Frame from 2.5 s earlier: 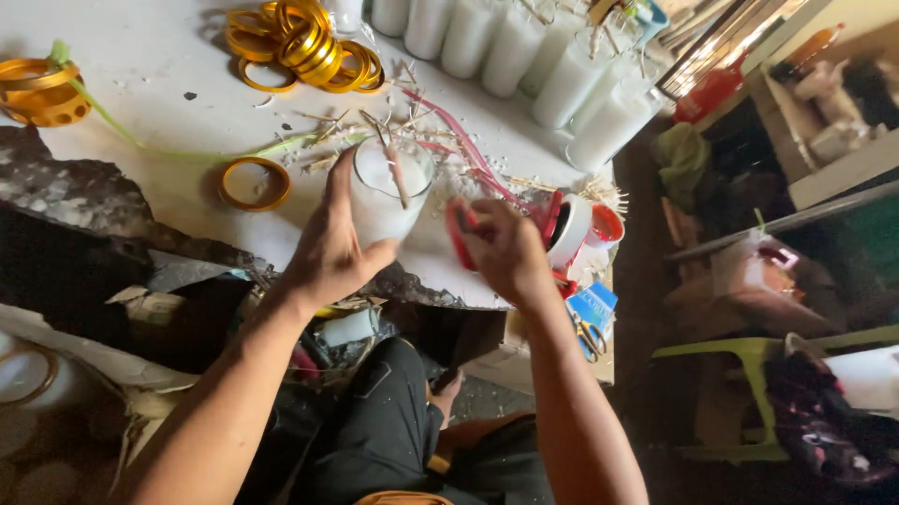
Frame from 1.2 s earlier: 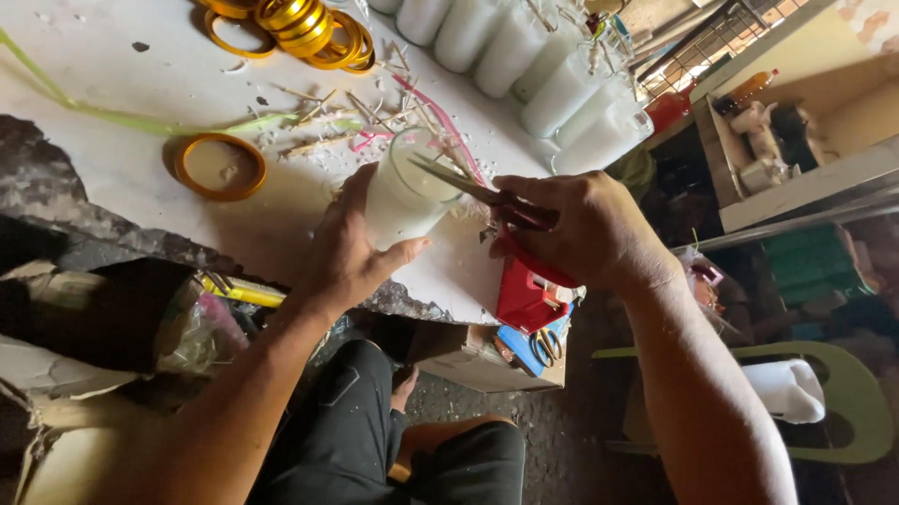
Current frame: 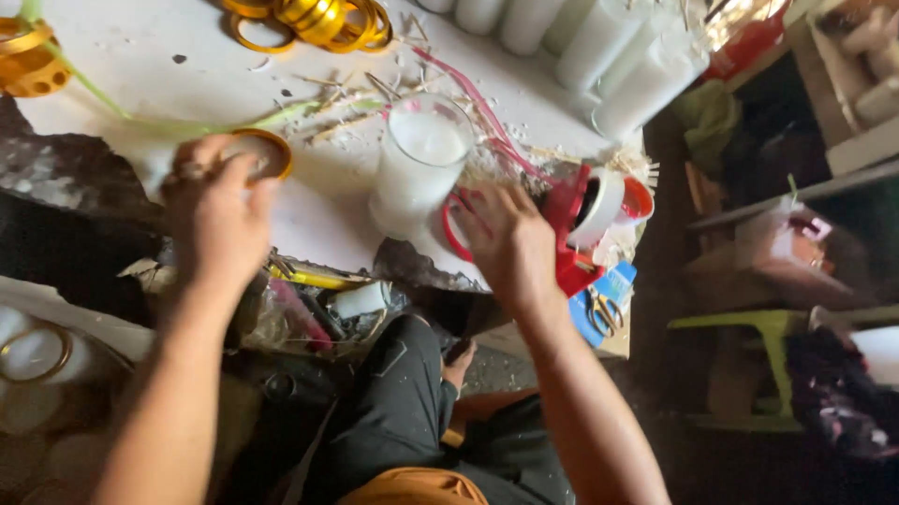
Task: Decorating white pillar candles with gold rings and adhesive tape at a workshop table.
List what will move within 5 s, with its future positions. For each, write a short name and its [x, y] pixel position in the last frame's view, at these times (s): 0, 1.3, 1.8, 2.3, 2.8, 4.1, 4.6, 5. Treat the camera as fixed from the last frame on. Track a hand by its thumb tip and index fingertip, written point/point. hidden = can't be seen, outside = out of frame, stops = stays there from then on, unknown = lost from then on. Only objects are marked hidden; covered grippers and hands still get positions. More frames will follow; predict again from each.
white candle in glass jar: [419, 166] [407, 176] [307, 245] [331, 257] [341, 264] [348, 261] [347, 254] [347, 250]
gold ring: [256, 154] [432, 337] [432, 238] [342, 266] [453, 160] [326, 265] [330, 251] [406, 184]
left hand: [273, 185]/[252, 159] [402, 211]/[469, 95] [326, 317]/[230, 249] [344, 322]/[259, 274] [345, 329]/[274, 277] [354, 316]/[280, 277] [345, 316]/[276, 268] [339, 312]/[273, 262]
right hand: [453, 207]/[468, 191] [456, 342]/[451, 296] [416, 281]/[467, 202] [343, 322]/[374, 230] [446, 200]/[495, 150] [350, 311]/[373, 227] [363, 280]/[362, 271] [417, 213]/[448, 167]

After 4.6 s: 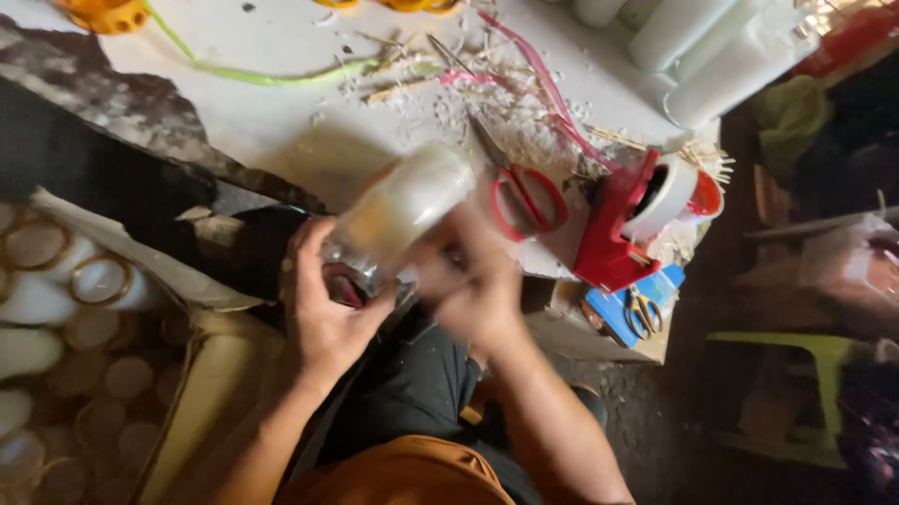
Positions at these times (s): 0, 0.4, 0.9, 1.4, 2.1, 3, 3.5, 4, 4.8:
white candle in glass jar: [396, 217] [399, 213] [388, 214] [378, 212] [388, 234] [407, 239] [400, 240] [389, 240] [421, 166]
gold ring: [382, 210] [467, 149] [411, 189] [524, 131] [505, 141] [543, 137] [464, 156] [399, 222] [576, 149]
left hand: [390, 278]/[329, 221] [385, 273]/[326, 215] [377, 272]/[329, 205] [393, 274]/[319, 212] [390, 284]/[314, 220] [392, 287]/[355, 243] [392, 286]/[348, 241] [396, 295]/[326, 232] [454, 202]/[370, 62]
right hand: [411, 244]/[412, 234] [472, 182]/[513, 134] [425, 251]/[468, 147] [517, 152]/[584, 112] [492, 180]/[548, 135] [524, 171]/[587, 119] [482, 194]/[491, 190] [426, 270]/[431, 249] [562, 184]/[628, 129]

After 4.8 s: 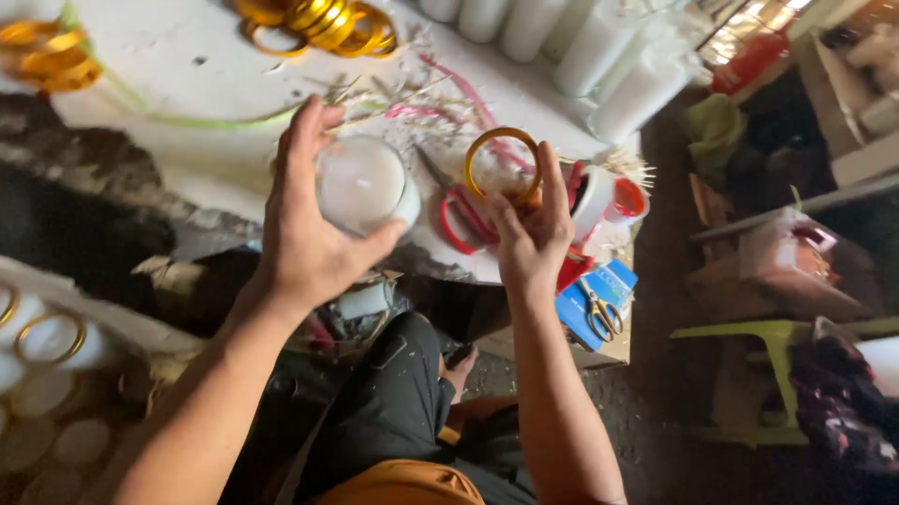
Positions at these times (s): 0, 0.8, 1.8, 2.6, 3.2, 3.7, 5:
white candle in glass jar: [365, 189] [428, 162] [419, 174] [427, 171] [455, 101] [419, 169] [418, 178]
gold ring: [504, 166] [513, 160] [483, 171] [483, 171] [489, 165] [493, 158] [424, 138]
left hand: [401, 220]/[310, 103] [460, 169]/[438, 168] [426, 219]/[378, 132] [431, 219]/[381, 144] [450, 161]/[421, 90] [438, 218]/[397, 130] [438, 185]/[397, 95]
right hand: [497, 197]/[546, 146] [537, 147]/[527, 133] [469, 126]/[457, 107] [446, 109]/[440, 94] [454, 193]/[482, 179] [493, 183]/[487, 168] [431, 103]/[421, 92]

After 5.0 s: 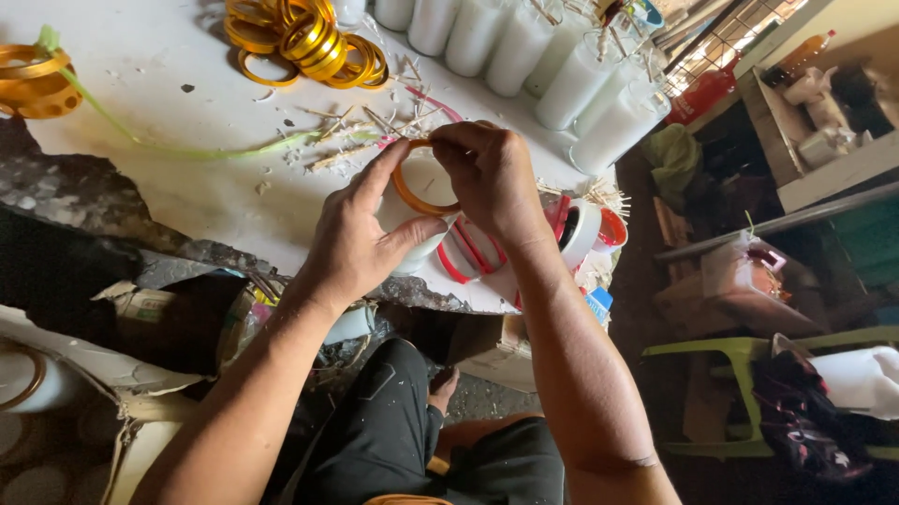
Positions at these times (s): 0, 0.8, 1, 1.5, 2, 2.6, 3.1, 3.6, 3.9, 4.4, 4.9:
strip of clear tape: hidden hidden hidden hidden hidden hidden [559, 316] [568, 432] [543, 399] [550, 352] [470, 235]
left hand: [444, 224]/[405, 137] [445, 232]/[402, 127] [452, 229]/[418, 135] [449, 233]/[438, 157] [441, 243]/[412, 132] [438, 244]/[385, 137] [563, 357]/[564, 356] [534, 278]/[574, 317] [564, 302]/[567, 316] [521, 298]/[533, 305] [382, 179]/[383, 177]
right hand: [434, 142]/[424, 132] [445, 154]/[437, 145] [451, 156]/[439, 145] [461, 164]/[448, 148] [469, 214]/[481, 154] [525, 253]/[554, 199] [580, 278]/[591, 265] outside [526, 481]/[560, 492] [563, 409]/[583, 393] [555, 281]/[558, 272]

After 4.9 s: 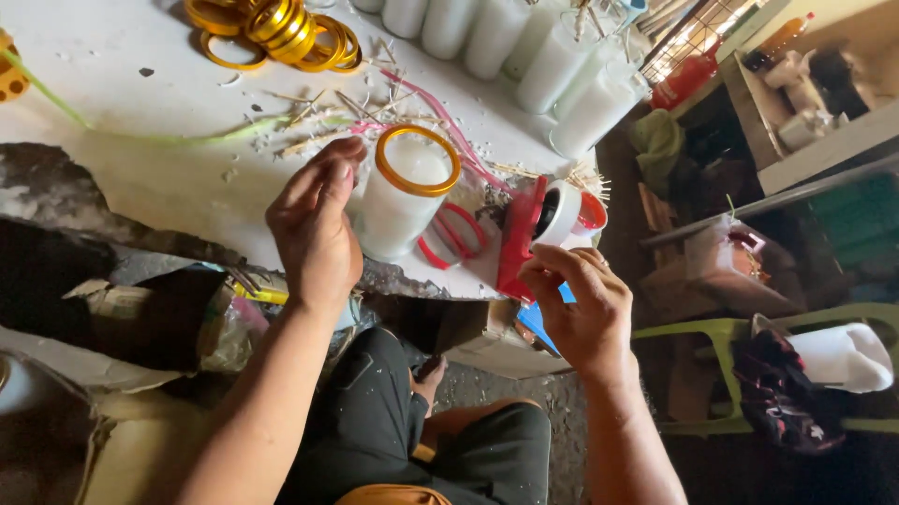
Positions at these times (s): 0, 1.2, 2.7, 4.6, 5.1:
white candle in glass jar: [402, 194] [413, 184] [382, 212] hidden outside
gold ring: [417, 160] [421, 165] [390, 183] hidden outside
strip of clear tape: [442, 217] [466, 168] hidden hidden hidden
left hand: [351, 162]/[352, 160] [442, 218]/[395, 122] [384, 252]/[373, 129] unknown
right hand: [530, 263]/[532, 253] [472, 159]/[483, 164] [442, 184]/[437, 157] [418, 420]/[416, 416] [419, 423]/[415, 417]

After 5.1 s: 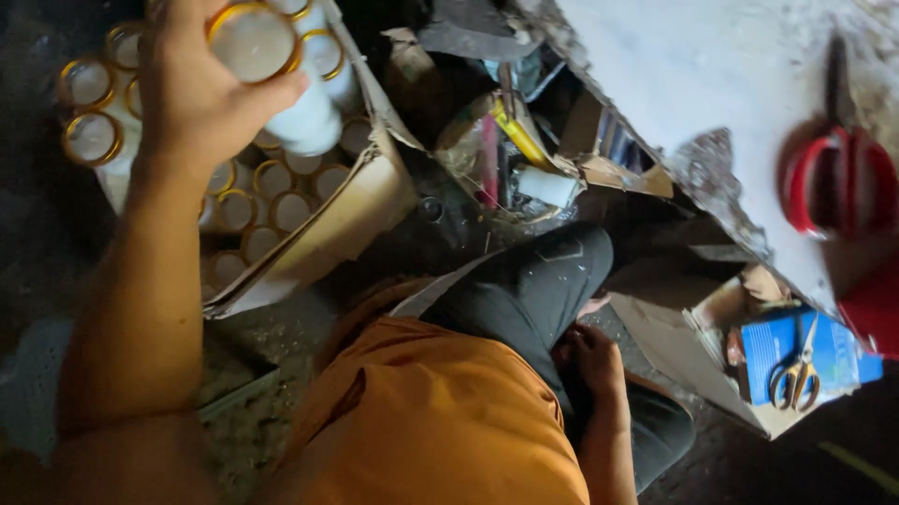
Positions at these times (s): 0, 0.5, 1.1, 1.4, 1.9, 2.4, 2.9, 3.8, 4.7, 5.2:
white candle in glass jar: [278, 77] [296, 102] hidden hidden hidden hidden hidden hidden hidden hidden
gold ring: [254, 43] [285, 87] hidden hidden hidden hidden hidden hidden hidden hidden
white candle in glass jar: outside outside outside outside outside outside outside [833, 93] stops
gold ring: outside outside outside outside outside outside outside outside outside [688, 272]
left hand: [293, 73]/[236, 10] [317, 107]/[264, 59] [333, 76]/[334, 67] [445, 107]/[405, 42] outside outside outside outside outside outside
right hand: [573, 335]/[571, 327] [559, 342]/[559, 339] [564, 331]/[559, 334] [579, 325]/[582, 326] [568, 323]/[573, 322] [562, 314]/[567, 310] [562, 318]/[562, 315] [834, 192]/[839, 173] [850, 223]/[866, 211] [727, 286]/[742, 247]

